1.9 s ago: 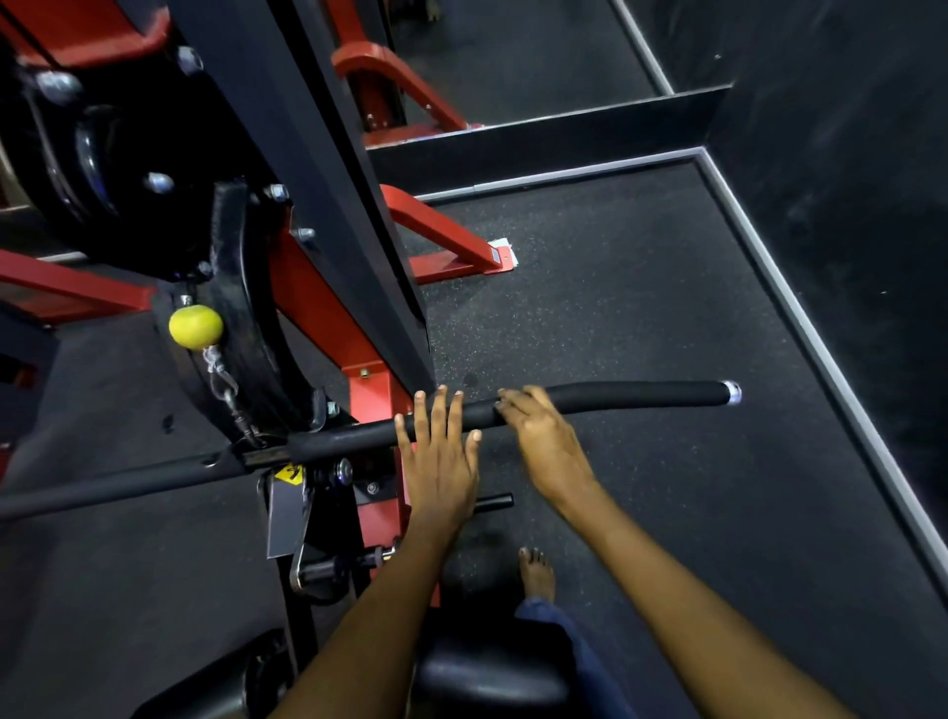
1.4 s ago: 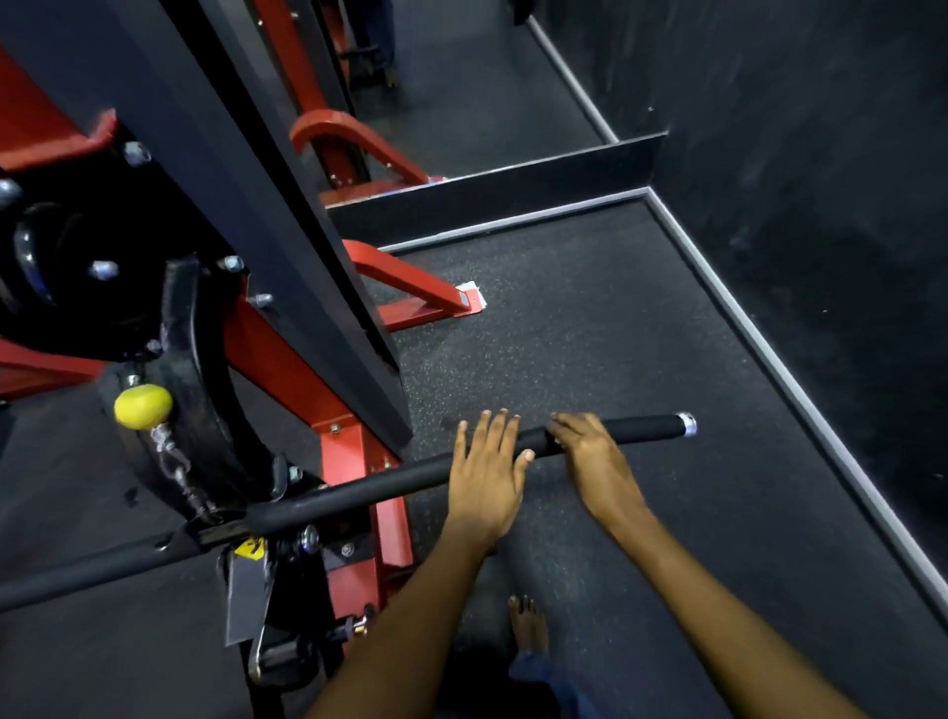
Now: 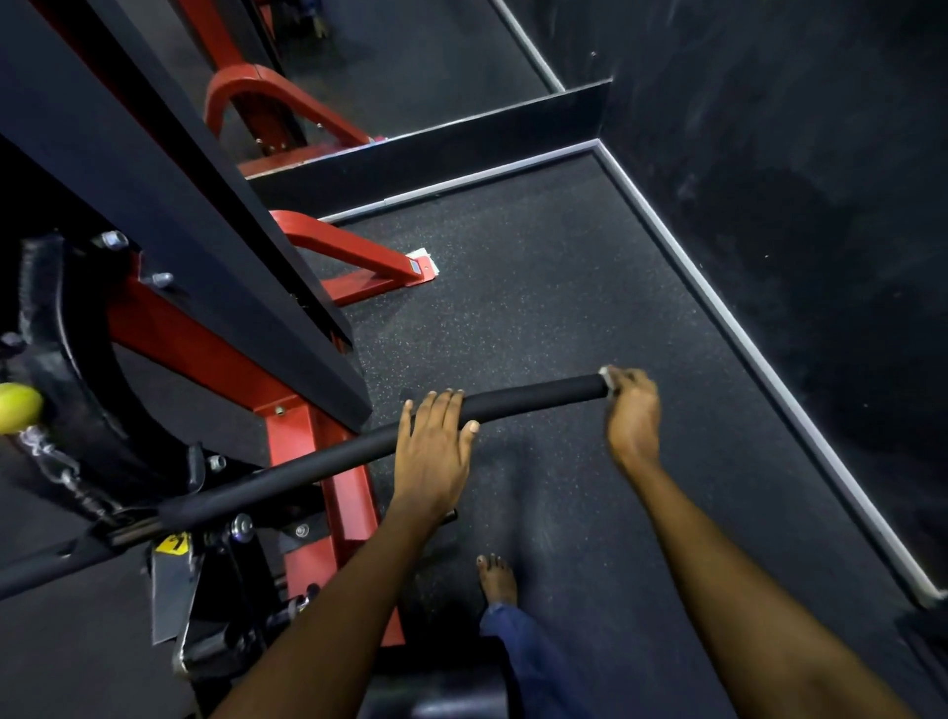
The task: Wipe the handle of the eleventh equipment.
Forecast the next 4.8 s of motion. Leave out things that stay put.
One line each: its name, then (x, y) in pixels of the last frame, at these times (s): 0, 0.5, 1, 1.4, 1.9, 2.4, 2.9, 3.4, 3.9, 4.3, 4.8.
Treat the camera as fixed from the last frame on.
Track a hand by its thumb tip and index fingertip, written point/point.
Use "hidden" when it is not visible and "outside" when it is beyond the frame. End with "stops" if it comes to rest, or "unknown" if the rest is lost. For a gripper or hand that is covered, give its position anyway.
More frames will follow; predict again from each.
white wet wipe: (607, 378) (572, 406) (561, 405) (551, 404) (554, 404) (511, 414) (416, 448) (416, 441) (419, 443) (379, 460) (376, 464)
left hand: (472, 417)/(456, 388) (468, 418)/(457, 390) (464, 421)/(456, 390) (454, 424)/(447, 390) (382, 454)/(373, 421) (365, 459)/(357, 424) (299, 488)/(278, 449) (290, 495)/(265, 452) (236, 517)/(207, 479) (238, 518)/(209, 478) (227, 530)/(193, 490)
right hand: (612, 381)/(602, 383) (579, 412)/(576, 401) (585, 404)/(572, 407) (560, 415)/(559, 401) (551, 396)/(551, 385) (497, 422)/(498, 414) (414, 452)/(410, 442) (425, 440)/(422, 430) (409, 446)/(404, 428) (375, 460)/(369, 450) (359, 466)/(356, 461)

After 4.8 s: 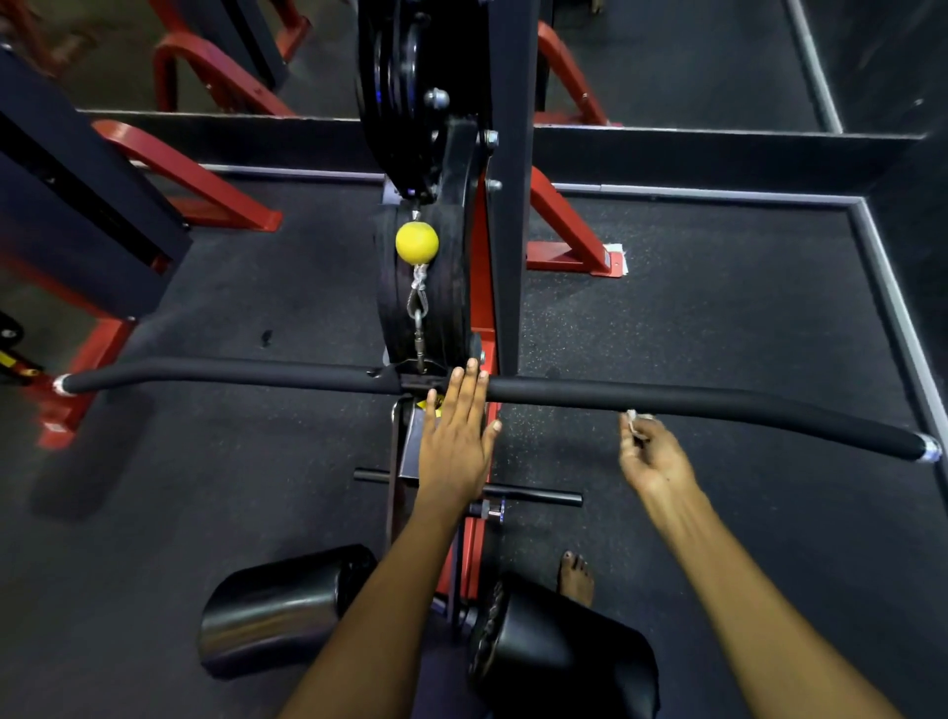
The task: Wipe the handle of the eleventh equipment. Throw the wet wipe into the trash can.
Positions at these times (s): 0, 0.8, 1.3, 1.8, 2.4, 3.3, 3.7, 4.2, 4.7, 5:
white wet wipe: (635, 422) (469, 410) (479, 367) (502, 375) (576, 389) hidden hidden hidden hidden hidden
left hand: (491, 416)/(474, 371) (413, 381)/(377, 349) (420, 379)/(384, 348) (425, 380)/(384, 351) (435, 432)/(415, 397) unknown
right hand: (612, 417)/(622, 411) (472, 417)/(473, 405) (490, 396)/(483, 371) (523, 387)/(513, 373) (573, 397)/(583, 379) unknown

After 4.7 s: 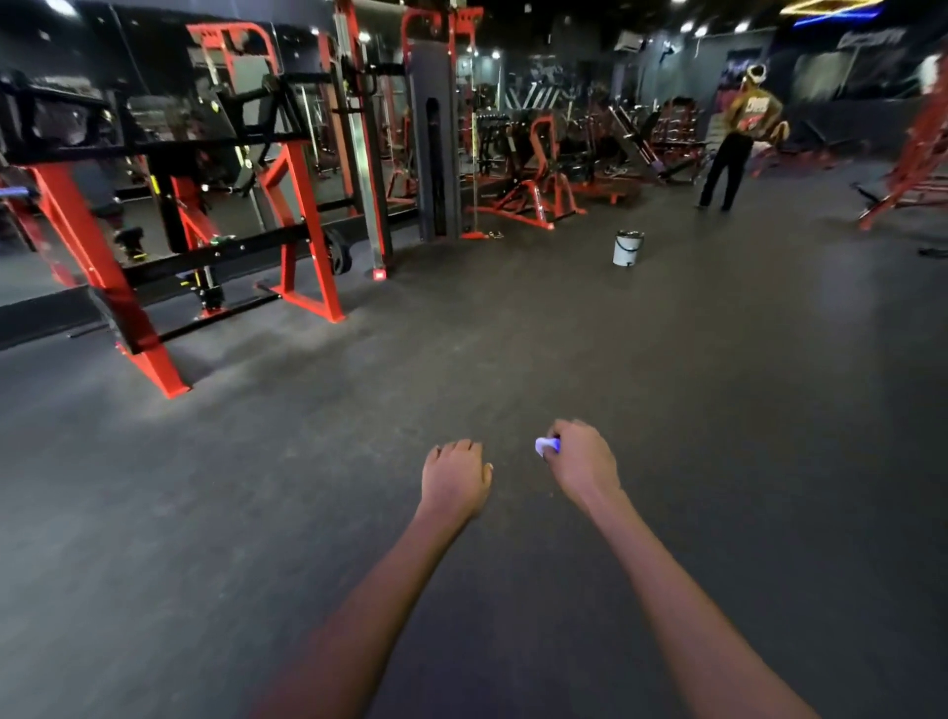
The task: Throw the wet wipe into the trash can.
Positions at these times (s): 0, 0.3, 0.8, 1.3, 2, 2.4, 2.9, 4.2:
white wet wipe: (547, 445) (549, 347) (590, 249) (621, 210) (632, 183) (644, 170) (648, 167) (649, 164)
left hand: (488, 461)/(480, 449) (510, 347)/(503, 342) (568, 247)/(564, 247) (607, 211)/(602, 211) (626, 182)/(622, 184) (635, 173)/(631, 175) (639, 164)/(636, 165) (640, 162)/(637, 163)
right hand: (555, 443)/(553, 451) (555, 337)/(554, 342) (593, 246)/(594, 250) (623, 205)/(622, 210) (633, 182)/(633, 182) (645, 168)/(644, 170) (649, 163)/(649, 164) (649, 162)/(649, 164)

